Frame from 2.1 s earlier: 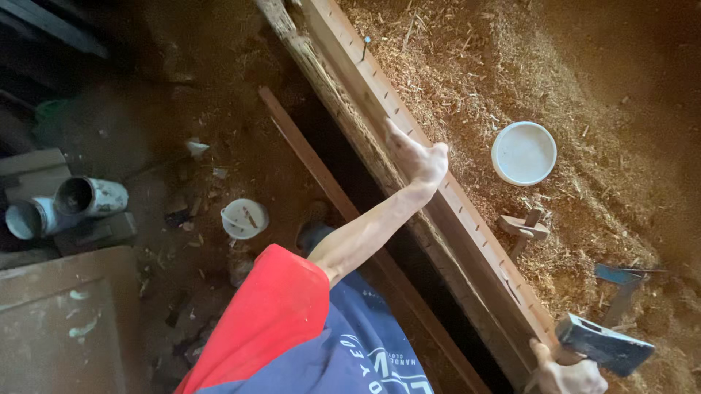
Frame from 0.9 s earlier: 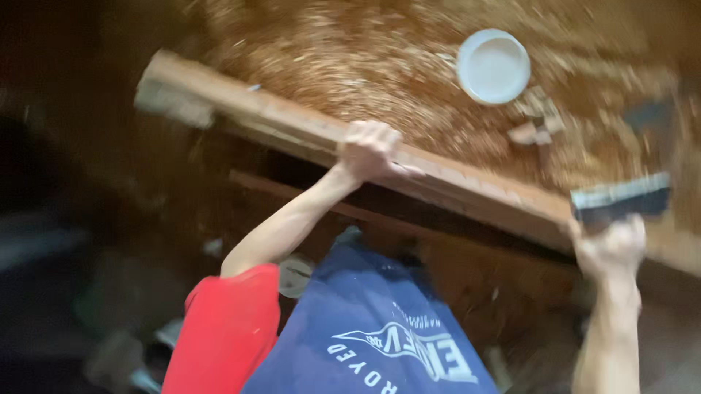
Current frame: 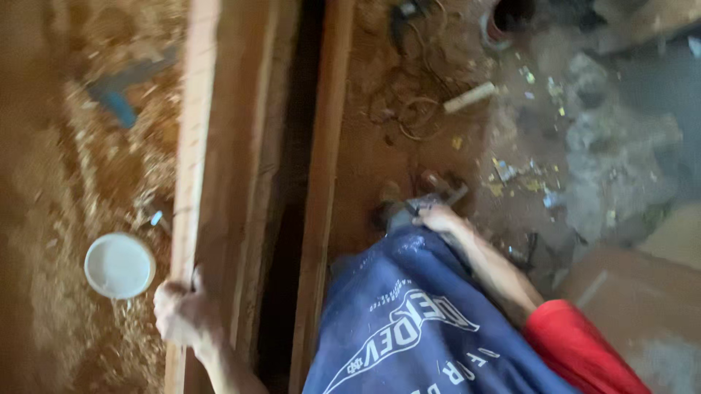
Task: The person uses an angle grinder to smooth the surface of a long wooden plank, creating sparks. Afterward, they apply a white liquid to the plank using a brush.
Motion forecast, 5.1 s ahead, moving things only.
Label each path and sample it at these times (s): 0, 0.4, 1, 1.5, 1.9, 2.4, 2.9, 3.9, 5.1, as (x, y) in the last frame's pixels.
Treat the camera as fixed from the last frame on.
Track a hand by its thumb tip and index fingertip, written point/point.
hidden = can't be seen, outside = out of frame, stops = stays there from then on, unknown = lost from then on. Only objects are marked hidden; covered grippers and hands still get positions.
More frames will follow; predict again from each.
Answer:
hammer with a dark metal head: (423, 207) (455, 185) (431, 216) (434, 254) (473, 258) (505, 213) (505, 213) (505, 213) hidden
teal angle grinder: hidden hidden (438, 258) (438, 258) (438, 258) (438, 258) (427, 249) (393, 175) outside
left hand: (203, 268)/(189, 296) (266, 194)/(248, 202) (365, 133)/(360, 127) (362, 200)/(352, 192) (368, 280)/(362, 253) (363, 266)/(355, 238) (354, 265)/(346, 240) (409, 260)/(389, 237) (436, 56)/(424, 56)
right hand: (409, 223)/(414, 221) (438, 202)/(443, 187) (405, 217)/(402, 226) (411, 255)/(402, 260) (458, 255)/(458, 258) (426, 257)/(431, 265) (418, 247)/(426, 253) (389, 223)/(386, 190) outside

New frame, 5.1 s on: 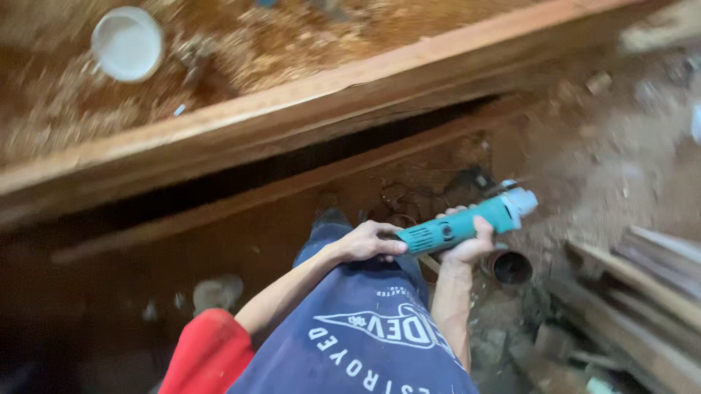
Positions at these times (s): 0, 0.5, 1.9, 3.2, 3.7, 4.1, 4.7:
teal angle grinder: (469, 222) (384, 194) (326, 163) (260, 179) (250, 170) (244, 167) (251, 164)
left hand: (402, 248)/(406, 235) (305, 233)/(324, 223) (265, 227)/(280, 208) (118, 151)/(95, 151) (114, 151)/(95, 148) (96, 152)/(97, 148) (96, 153)/(97, 150)
right hand: (480, 218)/(472, 203) (363, 194)/(369, 175) (265, 170)/(280, 148) (213, 197)/(240, 172) (206, 196)/(230, 169) (200, 194)/(217, 164) (210, 193)/(224, 164)

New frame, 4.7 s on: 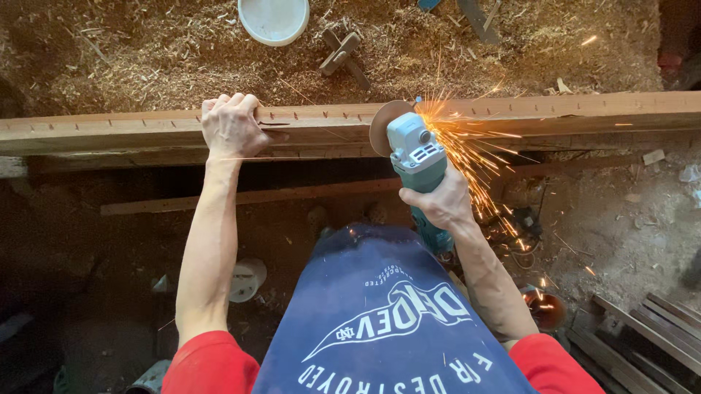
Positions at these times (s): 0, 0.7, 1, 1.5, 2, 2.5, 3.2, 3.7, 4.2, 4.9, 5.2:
teal angle grinder: (419, 167) (425, 167) (424, 169) (487, 183) (438, 169) (441, 170) (448, 194) (415, 180) (424, 174) (413, 176) (414, 175)
left hand: (250, 117)/(254, 114) (283, 125)/(255, 117) (291, 138)/(256, 118) (255, 117)/(257, 118) (250, 115)/(258, 114) (250, 118)/(257, 116) (249, 116)/(256, 115) (252, 118)/(256, 115) (247, 116)/(254, 116) (248, 119)/(255, 116) (266, 117)/(257, 116)
right hand: (403, 192)/(415, 164) (408, 188)/(416, 163) (407, 189)/(415, 164) (461, 191)/(479, 172) (416, 181)/(447, 159) (421, 186)/(453, 161) (425, 203)/(452, 179) (395, 193)/(420, 173) (404, 189)/(428, 168) (397, 192)/(422, 167) (398, 192)/(422, 166)

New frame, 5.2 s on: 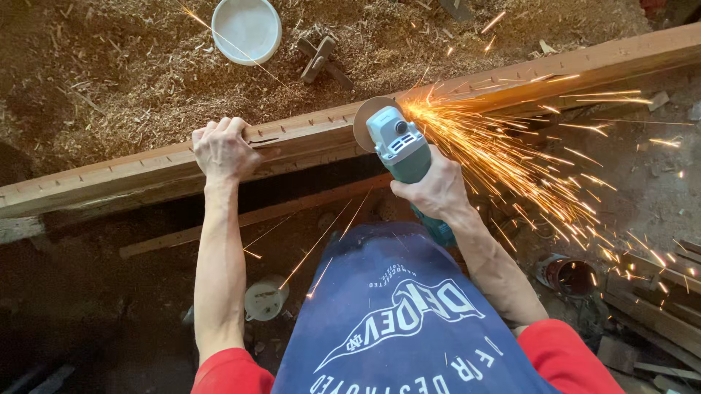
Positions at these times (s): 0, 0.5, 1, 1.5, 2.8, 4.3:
teal angle grinder: (406, 163) (408, 161) (412, 161) (413, 163) (436, 154) (272, 186)
left hand: (255, 135)/(246, 135) (282, 152)/(248, 138) (282, 151)/(247, 137) (282, 152)/(247, 137) (240, 137)/(247, 137) (23, 222)/(21, 222)
right hand: (393, 183)/(414, 153) (395, 183)/(409, 152) (398, 182)/(412, 154) (399, 185)/(412, 157) (420, 172)/(448, 142) (258, 203)/(268, 174)

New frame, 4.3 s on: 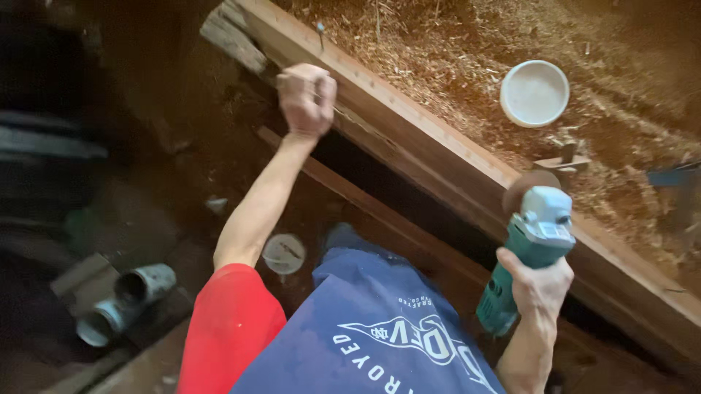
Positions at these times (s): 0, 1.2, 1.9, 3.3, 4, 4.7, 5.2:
teal angle grinder: (528, 250) (328, 107) (325, 103) (325, 99) (353, 94) (335, 98) (336, 95)
left hand: (326, 81)/(322, 79) outside/(263, 11) outside/(264, 10) outside/(263, 7) outside/(262, 7) outside/(264, 10) outside/(263, 4)
right hand: (504, 249)/(527, 234) (306, 120)/(330, 100) (305, 117)/(332, 99) (308, 115)/(335, 92) (331, 105)/(356, 88) (314, 109)/(345, 95) (314, 106)/(345, 93)

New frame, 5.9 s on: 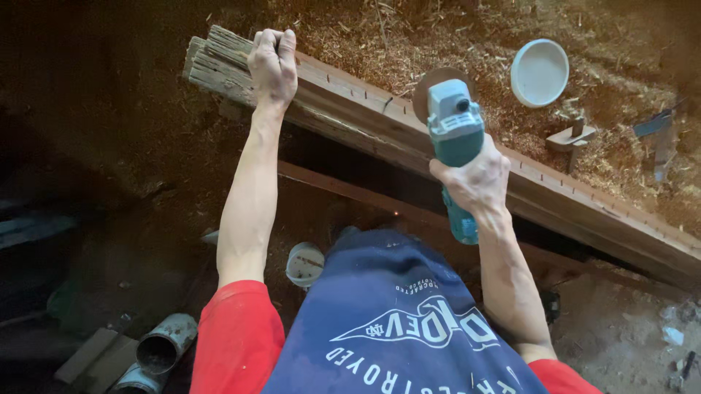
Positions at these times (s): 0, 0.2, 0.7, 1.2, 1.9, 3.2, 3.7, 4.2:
teal angle grinder: (456, 148) (449, 154) (437, 147) (436, 149) (462, 157) (579, 224) (640, 305) (698, 368)
left hand: (289, 30)/(288, 49) (289, 30)/(286, 49) (289, 30)/(287, 48) (290, 29)/(286, 47) (287, 29)/(287, 49) (314, 26)/(307, 44) (476, 127)/(461, 106) outside
right hand: (436, 161)/(462, 139) (428, 169)/(458, 142) (420, 164)/(447, 139) (423, 166)/(449, 140) (465, 130)/(434, 138) (579, 220)/(572, 205) (653, 307)/(632, 289) outside/(693, 355)

